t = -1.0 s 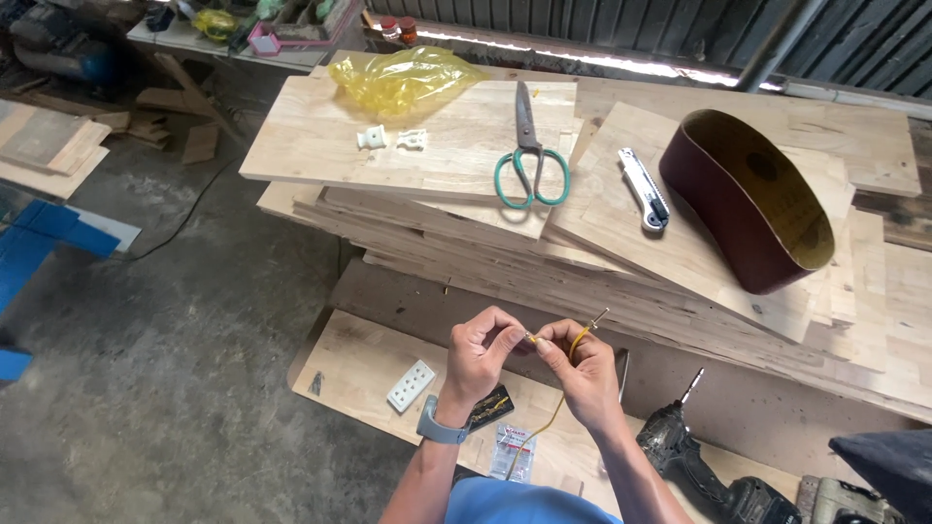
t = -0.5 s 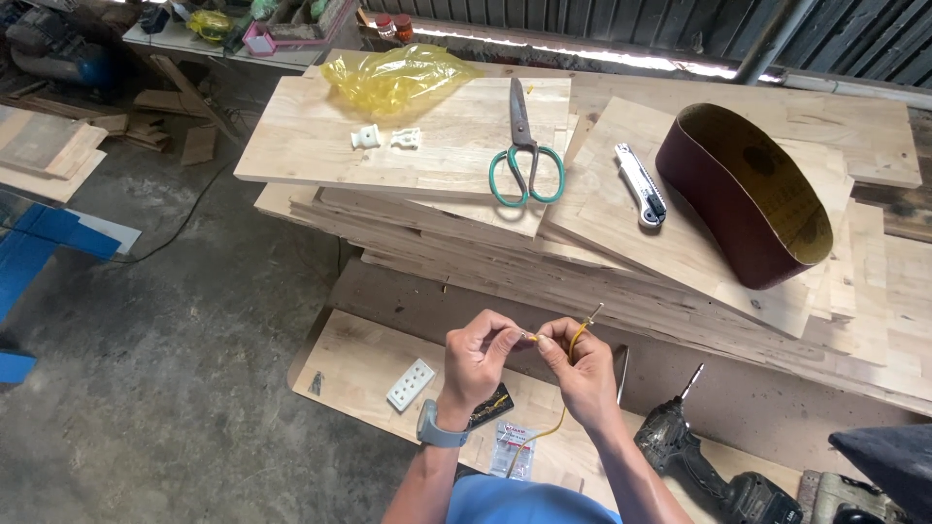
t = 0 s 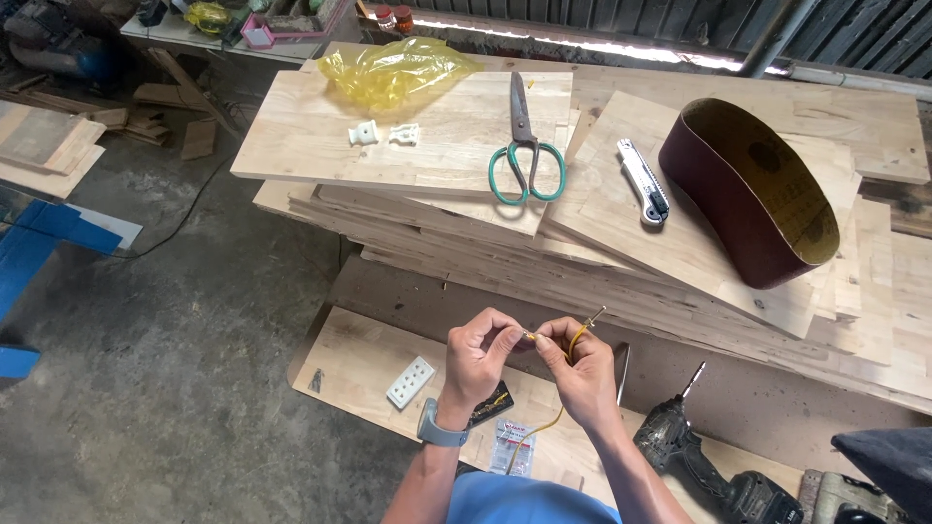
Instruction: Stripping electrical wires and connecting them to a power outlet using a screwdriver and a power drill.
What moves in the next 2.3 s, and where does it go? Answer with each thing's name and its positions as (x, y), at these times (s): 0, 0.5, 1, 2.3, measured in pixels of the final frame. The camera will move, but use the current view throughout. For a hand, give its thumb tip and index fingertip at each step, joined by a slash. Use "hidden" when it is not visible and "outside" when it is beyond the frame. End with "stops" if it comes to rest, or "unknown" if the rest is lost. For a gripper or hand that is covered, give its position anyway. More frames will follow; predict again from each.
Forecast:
yellow electrical wire: (572, 344) (577, 348) (573, 360) (534, 363)
left hand: (522, 321)/(524, 339) (508, 330)/(523, 321) (499, 355)/(508, 357) (496, 359)/(511, 343)
right hand: (540, 337)/(536, 339) (544, 340)/(540, 341) (552, 360)/(549, 363) (512, 359)/(526, 358)

